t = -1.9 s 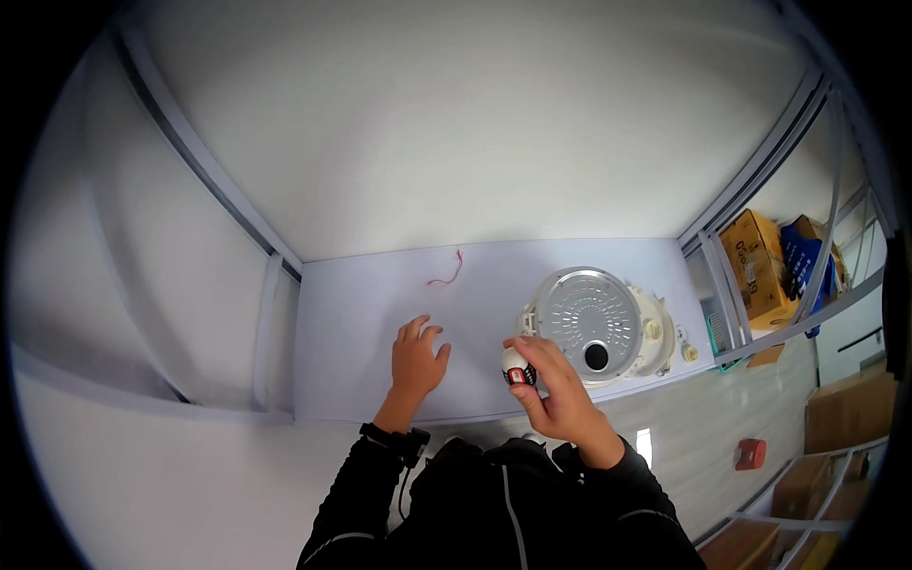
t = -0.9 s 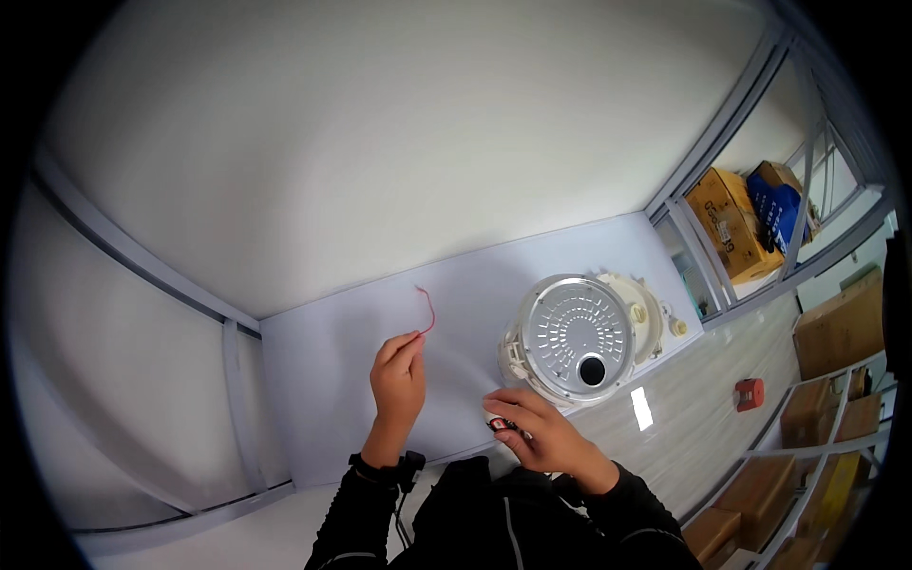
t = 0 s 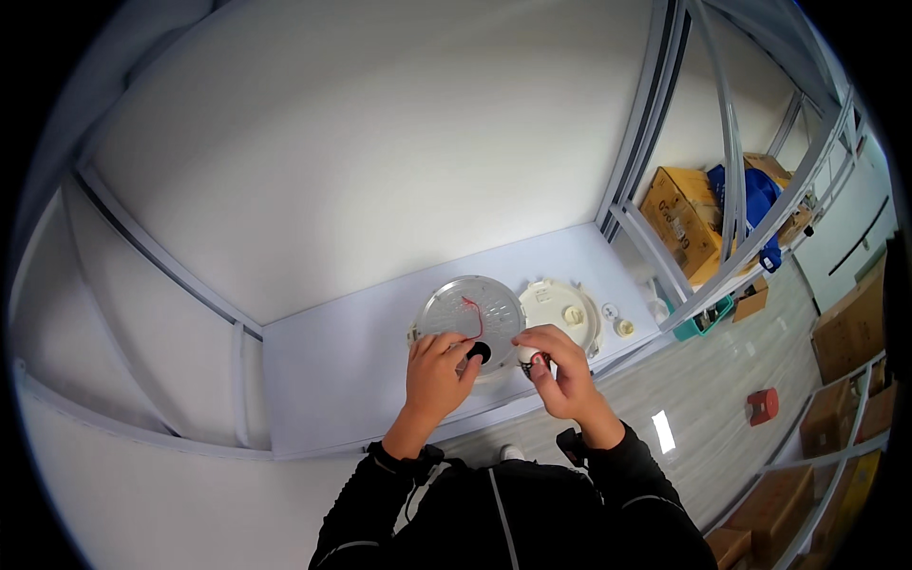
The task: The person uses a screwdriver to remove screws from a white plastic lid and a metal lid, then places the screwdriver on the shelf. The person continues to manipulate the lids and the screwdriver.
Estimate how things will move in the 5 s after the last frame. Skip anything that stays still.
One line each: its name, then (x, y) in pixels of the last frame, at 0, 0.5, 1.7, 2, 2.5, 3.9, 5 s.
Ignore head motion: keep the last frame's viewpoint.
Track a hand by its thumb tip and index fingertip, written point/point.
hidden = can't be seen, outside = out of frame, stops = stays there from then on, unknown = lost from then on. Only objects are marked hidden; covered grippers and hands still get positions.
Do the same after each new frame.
red and black screwdriver: (532, 363) (549, 342) (479, 373) (483, 366) (496, 358) (485, 338) (485, 338)
red wire: (479, 319) (410, 352) stops
round metal lid: (472, 322) (472, 325) (402, 357) (402, 358) (402, 358) (402, 357) (512, 319)
white rice cooker body: (469, 335) (473, 337) (405, 366) stops
left hand: (476, 360)/(470, 345) (431, 354)/(413, 340) (372, 383)/(353, 376) (369, 389)/(345, 380) (477, 400)/(479, 397) (367, 385)/(363, 405) (473, 344)/(454, 362)
right hand: (537, 361)/(520, 339) (524, 339)/(530, 324) (460, 381)/(454, 339) (472, 366)/(460, 329) (494, 363)/(483, 348) (444, 348)/(448, 324) (557, 321)/(561, 302)

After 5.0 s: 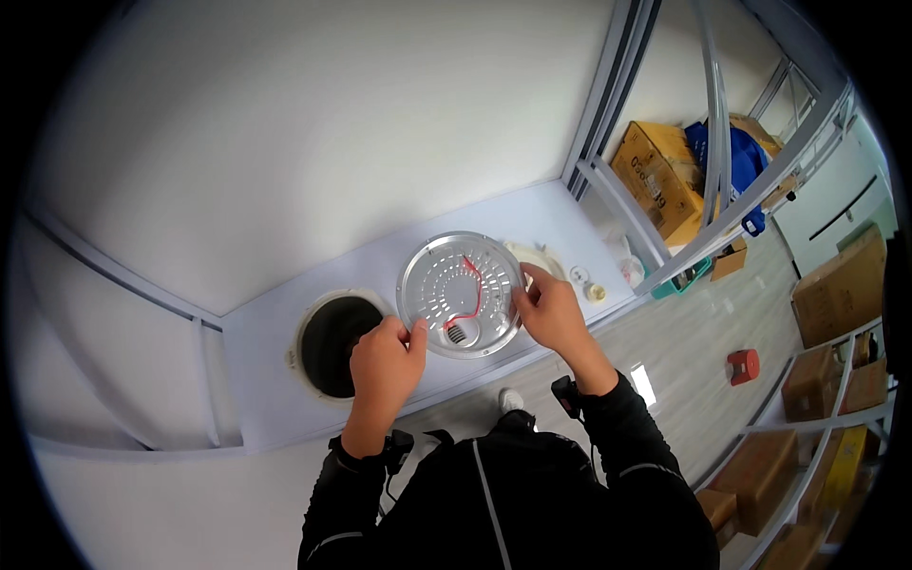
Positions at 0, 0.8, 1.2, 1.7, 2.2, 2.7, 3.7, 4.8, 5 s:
red wire: (479, 295) (479, 295) (479, 295) (500, 303) (500, 300) (502, 298) (508, 294) (519, 274) (519, 274)
round metal lid: (462, 295) (514, 289) (517, 289) (521, 278) stops
left hand: (421, 324)/(402, 346) (479, 318)/(467, 329) (482, 316)/(467, 328) (514, 312)/(500, 321) (535, 317)/(524, 321) (534, 316)/(523, 321) (529, 318)/(517, 323) (581, 275)/(574, 262) (580, 276)/(576, 266)
right hand: (515, 293)/(519, 271) (538, 301)/(542, 279) (539, 298)/(542, 278) (585, 289)/(584, 273) (583, 288)/(583, 284) (583, 287)/(583, 285) (578, 283)/(577, 284) (584, 269)/(580, 267) (586, 271)/(581, 267)

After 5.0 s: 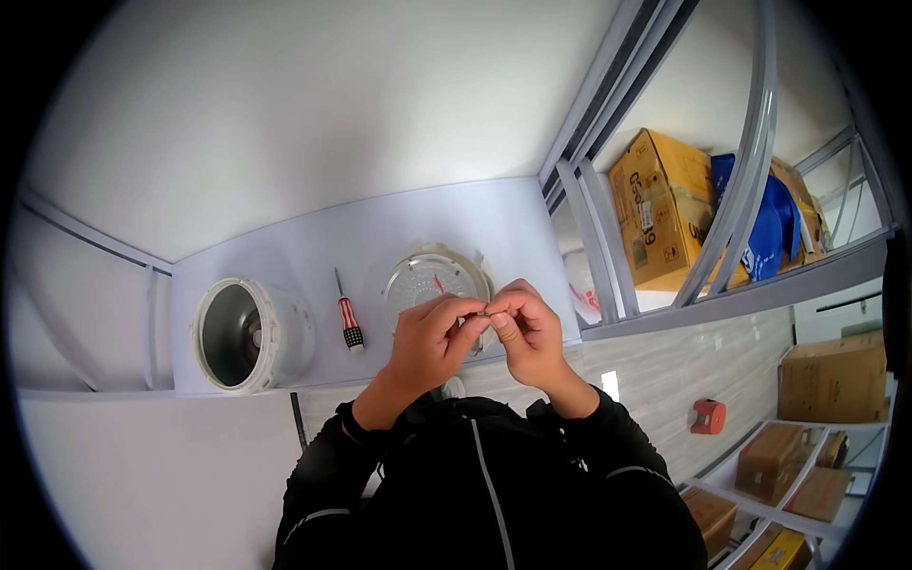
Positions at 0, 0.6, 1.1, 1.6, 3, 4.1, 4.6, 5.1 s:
red and black screwdriver: (348, 313) (348, 313) (348, 313) (348, 313) (348, 313) (347, 318) (306, 360) (315, 328)
white rice cooker body: (247, 335) (247, 335) (247, 335) (247, 335) (247, 335) (251, 327) (265, 321) (269, 316)
left hand: (481, 321)/(478, 307) (485, 327)/(473, 324) (476, 327)/(468, 328) (477, 335)/(471, 329) (315, 371)/(310, 368) (253, 385)/(237, 372) (281, 393)/(269, 360) (262, 384)/(260, 353)
right hand: (490, 316)/(486, 309) (490, 326)/(488, 320) (481, 332)/(482, 324) (478, 325)/(478, 318) (380, 323)/(383, 319) (337, 344)/(343, 310) (295, 379)/(297, 356) (304, 345)/(309, 326)

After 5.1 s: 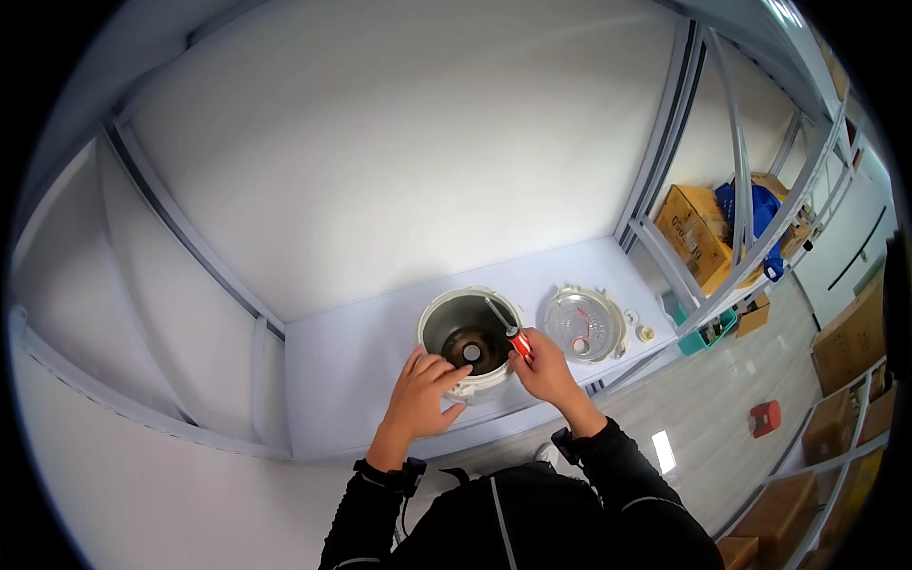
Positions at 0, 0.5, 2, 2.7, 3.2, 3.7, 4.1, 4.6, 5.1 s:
red and black screwdriver: (517, 341) (526, 352) (548, 425) (536, 424) stops
left hand: (463, 403)/(467, 370) (500, 386)/(494, 356) (538, 416)/(531, 424) (533, 417)/(526, 418) (535, 413)/(527, 417) (530, 409)/(536, 424) (521, 408)/(538, 420) (531, 408)/(544, 407) (539, 411)/(540, 412)
right hand: (511, 355)/(514, 339) (518, 368)/(520, 346) (555, 445)/(549, 418) (542, 437)/(529, 417) (546, 427)/(530, 420) (547, 443)/(547, 408) (550, 446)/(541, 429) (563, 420)/(548, 421) (552, 446)/(550, 416)

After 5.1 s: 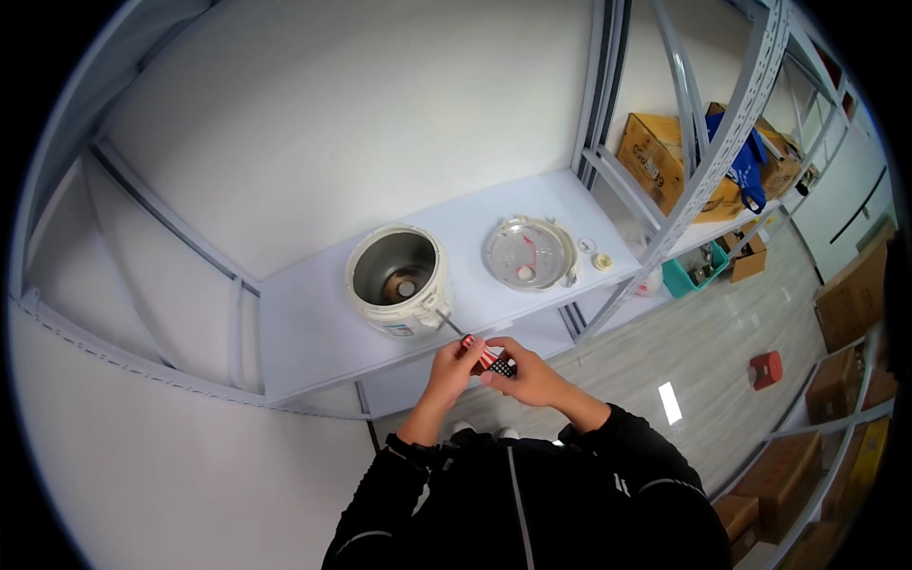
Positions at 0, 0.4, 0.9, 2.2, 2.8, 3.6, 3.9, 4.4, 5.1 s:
red and black screwdriver: (479, 349) (478, 347) (482, 349) (484, 347) (483, 350) (483, 350) (493, 354) (510, 353) (470, 350)
left hand: (478, 339)/(483, 342) (482, 344)/(473, 330) (482, 349)/(479, 334) (478, 348)/(477, 328) (480, 343)/(481, 332) (436, 314)/(445, 315) (440, 319)/(446, 319) (434, 318)/(441, 318) (445, 337)/(457, 336)
right hand: (486, 372)/(486, 343) (489, 370)/(488, 342) (500, 363)/(484, 348) (504, 362)/(488, 353) (492, 368)/(491, 344) (491, 379)/(487, 348) (503, 380)/(496, 350) (524, 375)/(521, 359) (473, 378)/(471, 355)

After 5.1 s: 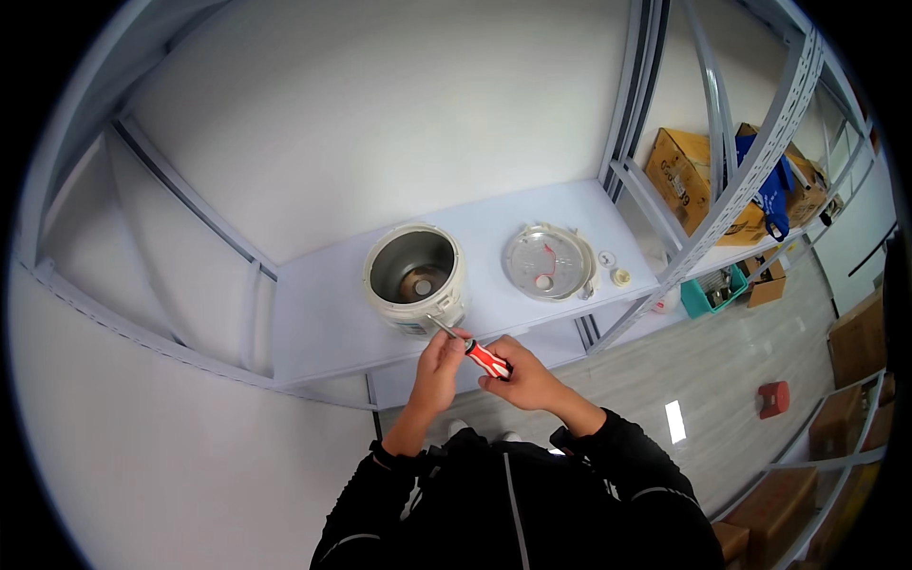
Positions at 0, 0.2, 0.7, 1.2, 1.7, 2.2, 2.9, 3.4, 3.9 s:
red and black screwdriver: (480, 355) (456, 354) (405, 316) (422, 311) (425, 311) (428, 310) (378, 291) (389, 304) (406, 305)
white rice cooker body: (415, 276) (415, 276) (415, 276) (417, 272) (415, 271) (414, 270) (396, 253) stops
small white plastic hinge cover: (447, 305) (447, 305) (447, 305) (453, 311) (452, 311) (485, 312) (472, 326) (424, 300) (429, 303)
left hand: (457, 340)/(468, 340) (450, 339)/(456, 341) (424, 313)/(410, 309) (438, 314)/(432, 306) (435, 314)/(433, 307) (436, 312)/(430, 307) (390, 299)/(380, 292) (409, 301)/(414, 307) (430, 318)/(414, 318)
right hand: (480, 383)/(481, 360) (450, 383)/(450, 360) (446, 340)/(472, 306) (430, 330)/(474, 292) (432, 333)/(468, 294) (468, 326)/(520, 297) (485, 322)/(488, 316) (441, 299)/(466, 279) (437, 317)/(450, 294)

